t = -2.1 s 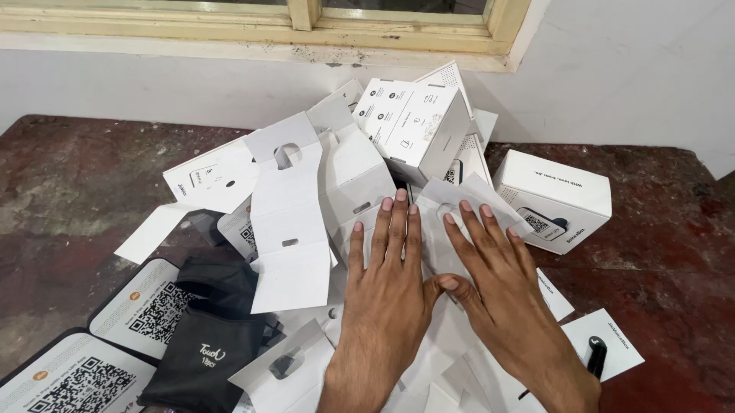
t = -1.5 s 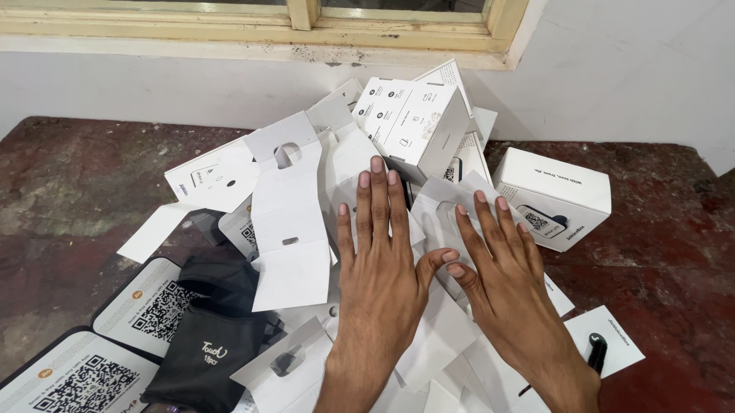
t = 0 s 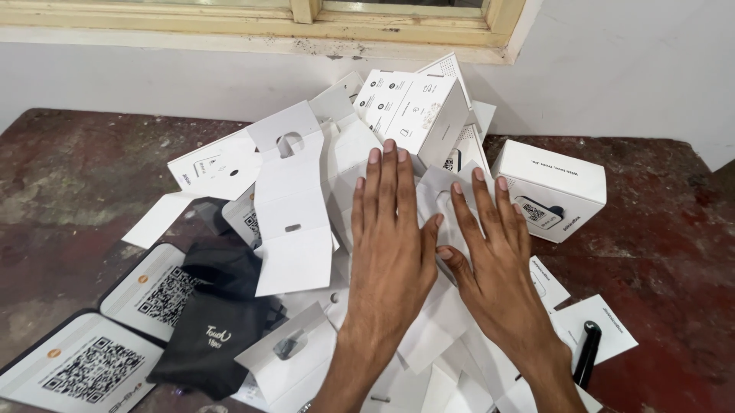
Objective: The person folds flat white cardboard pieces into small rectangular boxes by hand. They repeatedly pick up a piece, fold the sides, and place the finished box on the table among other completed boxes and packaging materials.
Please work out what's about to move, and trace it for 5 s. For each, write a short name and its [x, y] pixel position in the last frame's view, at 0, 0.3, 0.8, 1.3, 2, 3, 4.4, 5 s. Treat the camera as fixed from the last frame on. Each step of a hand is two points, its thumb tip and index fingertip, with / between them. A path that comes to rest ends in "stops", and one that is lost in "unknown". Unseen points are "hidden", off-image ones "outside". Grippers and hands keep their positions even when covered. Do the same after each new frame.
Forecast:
white cardboard insert: [291, 203] [291, 203] [291, 203] [321, 196] [358, 243] [278, 225] [381, 267] [392, 260]
white cardboard insert: [348, 161] [348, 161] [348, 161] [348, 161] [348, 161] [357, 176] [436, 248] [464, 247]
left hand: [435, 215]/[398, 155] [348, 212]/[303, 168] [283, 217]/[249, 185] [316, 203]/[318, 170] [331, 212]/[392, 217] [233, 200]/[289, 186] [401, 257]/[401, 239] [397, 230]/[394, 209]
right hand: [441, 249]/[456, 190] [430, 274]/[448, 210] [362, 259]/[365, 219] [349, 263]/[353, 199] [392, 309]/[384, 272] [393, 205]/[415, 172] [468, 240]/[468, 217] [488, 239]/[493, 214]

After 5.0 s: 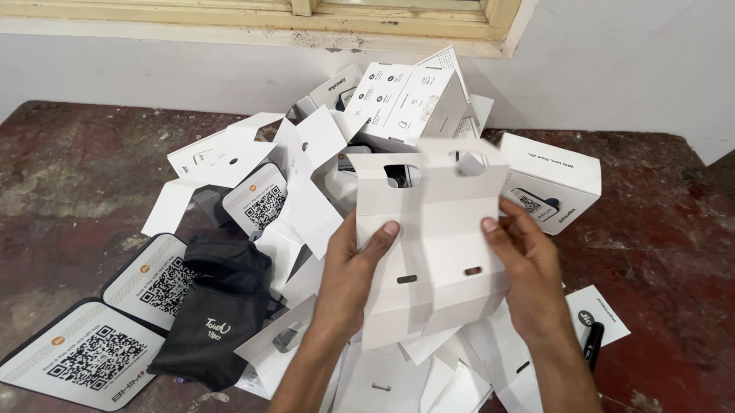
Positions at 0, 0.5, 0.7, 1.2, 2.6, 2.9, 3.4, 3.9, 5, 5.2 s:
white cardboard insert: [390, 252] [393, 258] [396, 262] [397, 267] [463, 262] [626, 295] [686, 305] [669, 302] hidden hidden
white cardboard insert: [462, 239] [427, 254] [425, 258] [405, 266] [479, 266] [649, 302] [701, 309] [676, 303] [658, 300] [658, 300]
left hand: [395, 222]/[392, 201] [408, 221]/[411, 211] [409, 220]/[412, 214] [381, 206]/[390, 199] [439, 241]/[433, 209] [603, 277]/[594, 244] [645, 320]/[629, 285] [639, 311]/[617, 263] [411, 267]/[424, 226] [375, 268]/[378, 232]
right hand: [486, 231]/[491, 206] [446, 241]/[440, 222] [445, 237]/[435, 224] [426, 250]/[419, 234] [451, 361]/[491, 255] [614, 378]/[665, 307] [657, 344]/[729, 321] [633, 361]/outside [458, 303]/[458, 266] [425, 260]/[444, 231]

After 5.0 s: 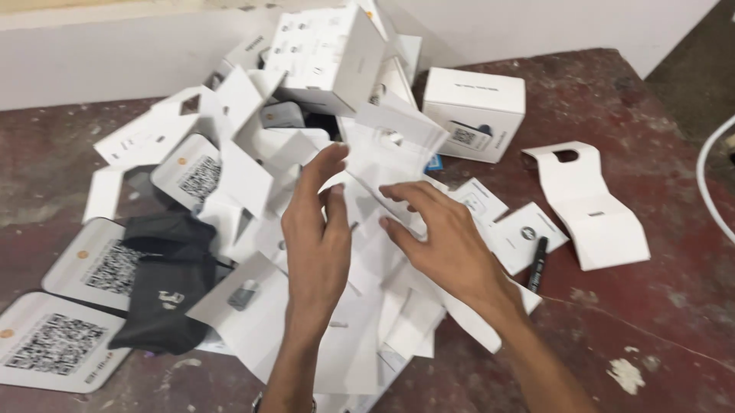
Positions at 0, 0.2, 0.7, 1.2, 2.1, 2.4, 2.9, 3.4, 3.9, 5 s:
white cardboard insert: [367, 235] [367, 235] [330, 187] [248, 192] [332, 167] [478, 178] [624, 179] [595, 192] [602, 195] [558, 186]
white cardboard insert: [348, 321] [348, 321] [348, 321] [348, 321] [348, 321] [348, 321] [348, 321] [348, 321] [348, 321] [376, 265]
left hand: [332, 196]/[339, 155] [310, 209]/[309, 175] [327, 167]/[297, 147] [221, 181]/[223, 117] [297, 157]/[282, 114] [410, 177]/[379, 125] [560, 207]/[553, 184] [564, 202]/[557, 166] [569, 204]/[557, 172] [322, 169]/[322, 144]
right hand: [387, 226]/[386, 192] [356, 193]/[374, 164] [344, 204]/[352, 168] [293, 251]/[281, 215] [343, 264]/[351, 178] [470, 258]/[496, 181] [597, 220]/[645, 186] [566, 235]/[613, 204] [571, 225]/[624, 197] [375, 207]/[398, 178]

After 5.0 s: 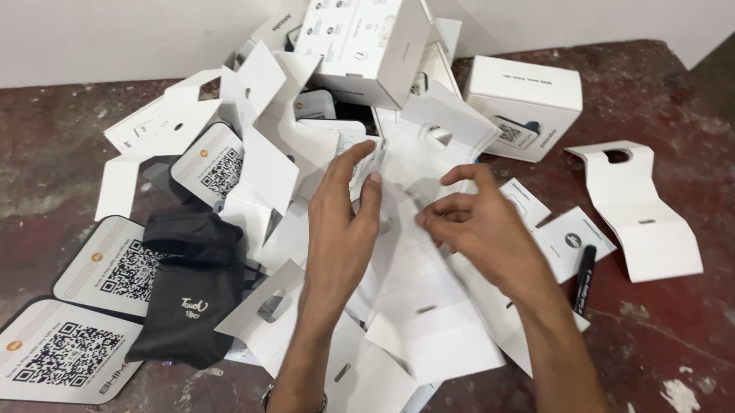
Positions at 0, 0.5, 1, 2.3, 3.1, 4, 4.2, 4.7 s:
white cardboard insert: [419, 281] [405, 234] [353, 184] [391, 212] [345, 196] [363, 210] [370, 202] [383, 189]
white cardboard insert: [500, 304] [500, 304] [500, 304] [486, 246] [424, 212] [394, 182] [391, 176] [370, 169]
left hand: [371, 178]/[367, 148] [412, 181]/[369, 154] [316, 141]/[335, 114] [393, 183]/[413, 167] [354, 170]/[355, 160] [366, 157]/[382, 152] [366, 154]/[380, 151] [362, 150]/[381, 127]
right hand: [422, 220]/[446, 186] [413, 194]/[399, 184] [348, 270]/[369, 189] [515, 178]/[512, 159] [454, 213]/[456, 186] [403, 211]/[426, 156] [386, 231]/[418, 158] [368, 253]/[394, 161]

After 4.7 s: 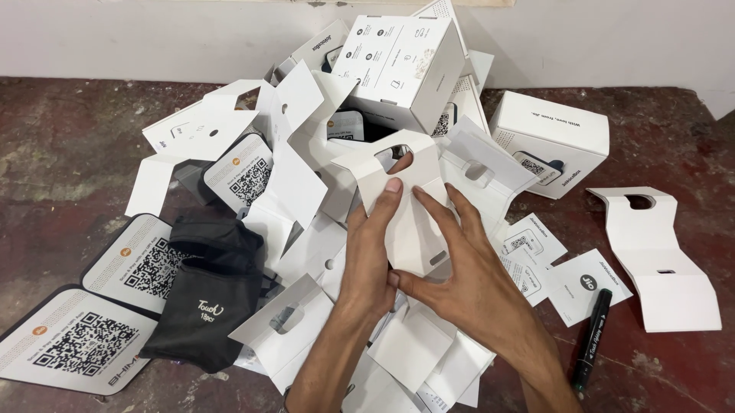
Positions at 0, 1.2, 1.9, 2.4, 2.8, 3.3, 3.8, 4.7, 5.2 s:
white cardboard insert: [402, 216] [398, 207] [393, 213] [412, 213] [577, 242] [705, 248] [661, 258] [656, 256] hidden
white cardboard insert: [411, 212] [403, 208] [400, 216] [420, 216] [584, 244] [708, 249] [664, 258] [657, 256] [655, 258]
left hand: [393, 183]/[410, 159] [385, 186]/[382, 162] [363, 191]/[360, 157] [383, 197]/[375, 162] [511, 233]/[522, 200] [601, 283]/[601, 255] [607, 271]/[588, 248] [622, 280]/[602, 243] [557, 288]/[561, 232]
right hand: [387, 283]/[418, 192] [398, 295]/[417, 201] [404, 300]/[434, 194] [419, 303]/[445, 211] [587, 341]/[619, 252] [691, 292]/outside [635, 291]/[684, 269] [612, 295]/[683, 263] [596, 285]/[614, 253]

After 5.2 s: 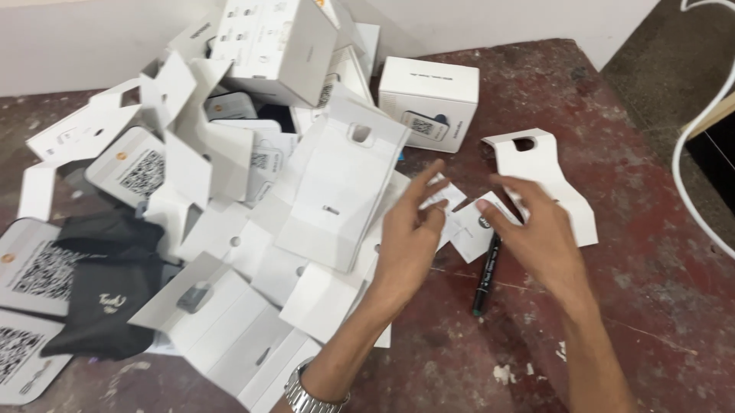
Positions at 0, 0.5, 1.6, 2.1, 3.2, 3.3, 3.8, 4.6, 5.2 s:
white cardboard inserts, nested pair: [341, 186] [343, 175] [323, 140] [315, 141] [283, 162] [282, 162] [290, 163] [288, 180] [270, 175]
left hand: [435, 214]/[436, 165] [303, 186]/[292, 147] [260, 133]/[279, 137] [249, 130]/[268, 124] [203, 118]/[241, 107] [201, 120]/[241, 108] [212, 125]/[254, 118] [215, 125]/[266, 108] [209, 135]/[231, 100]
right hand: [480, 209]/[498, 180] [348, 178]/[360, 164] [300, 183]/[350, 102] [289, 197]/[329, 109] [279, 242]/[286, 135] [274, 243]/[284, 133] [275, 238]/[286, 121] [285, 246]/[293, 145] [279, 243]/[283, 154]

